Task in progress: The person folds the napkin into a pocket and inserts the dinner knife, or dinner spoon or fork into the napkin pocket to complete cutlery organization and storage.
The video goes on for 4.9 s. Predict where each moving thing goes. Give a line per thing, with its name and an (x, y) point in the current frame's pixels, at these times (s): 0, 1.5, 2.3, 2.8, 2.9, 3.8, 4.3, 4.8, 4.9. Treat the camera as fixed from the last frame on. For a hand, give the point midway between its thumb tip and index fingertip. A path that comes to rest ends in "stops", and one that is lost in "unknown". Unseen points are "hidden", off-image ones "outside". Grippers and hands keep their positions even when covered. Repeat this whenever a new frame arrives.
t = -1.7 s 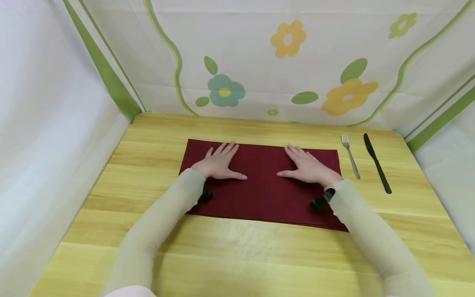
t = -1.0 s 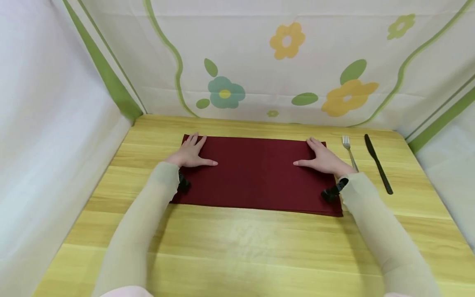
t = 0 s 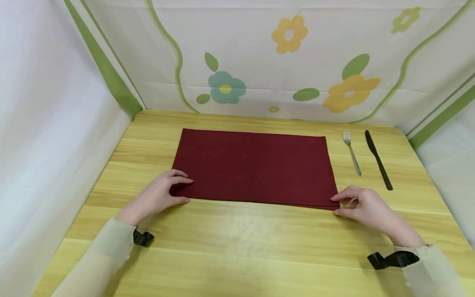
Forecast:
left hand: (189, 192) (184, 195) (184, 196) (230, 184) (248, 175) (326, 135) (330, 141) (332, 140) (334, 141)
right hand: (336, 207) (343, 204) (341, 204) (344, 173) (341, 170) (345, 202) (342, 209) stops

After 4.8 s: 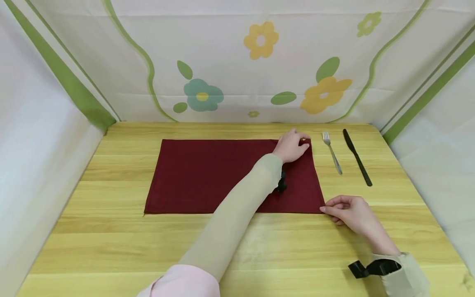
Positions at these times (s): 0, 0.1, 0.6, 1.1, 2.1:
left hand: (311, 141) (313, 142) (315, 133) (312, 131) unknown

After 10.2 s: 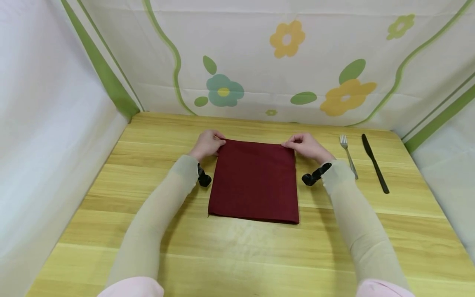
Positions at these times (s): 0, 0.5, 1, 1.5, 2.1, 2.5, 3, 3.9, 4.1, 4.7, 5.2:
left hand: (225, 141) (228, 139) (226, 141) (230, 148) (228, 197) (227, 199) (226, 170) (227, 143) (227, 143) (220, 150) (214, 162)
right hand: (285, 146) (289, 147) (291, 147) (294, 166) (296, 206) (294, 221) (302, 211) (301, 222) (301, 222) (311, 208) (319, 181)

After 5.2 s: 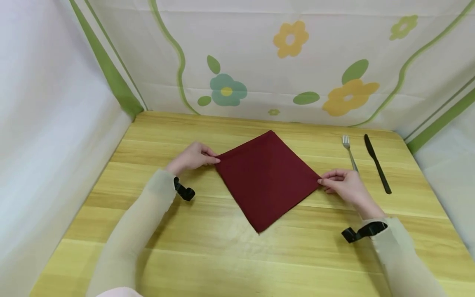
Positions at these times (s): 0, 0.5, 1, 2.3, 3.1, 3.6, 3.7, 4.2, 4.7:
left hand: (217, 161) (217, 185) (222, 201) (227, 133) (229, 136) (269, 154) (279, 168) (305, 206) (304, 202)
right hand: (322, 181) (314, 157) (300, 139) (308, 173) (307, 196) (311, 196) (312, 197) (313, 203) (312, 202)

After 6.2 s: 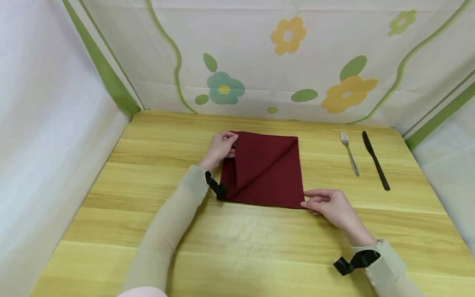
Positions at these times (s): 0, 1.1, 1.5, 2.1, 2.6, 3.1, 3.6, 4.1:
left hand: (238, 136) (227, 134) (224, 135) (221, 180) (218, 196) stops
right hand: (305, 199) (304, 200) (305, 199) (305, 199) (305, 199) (311, 164) (298, 135) (296, 135)

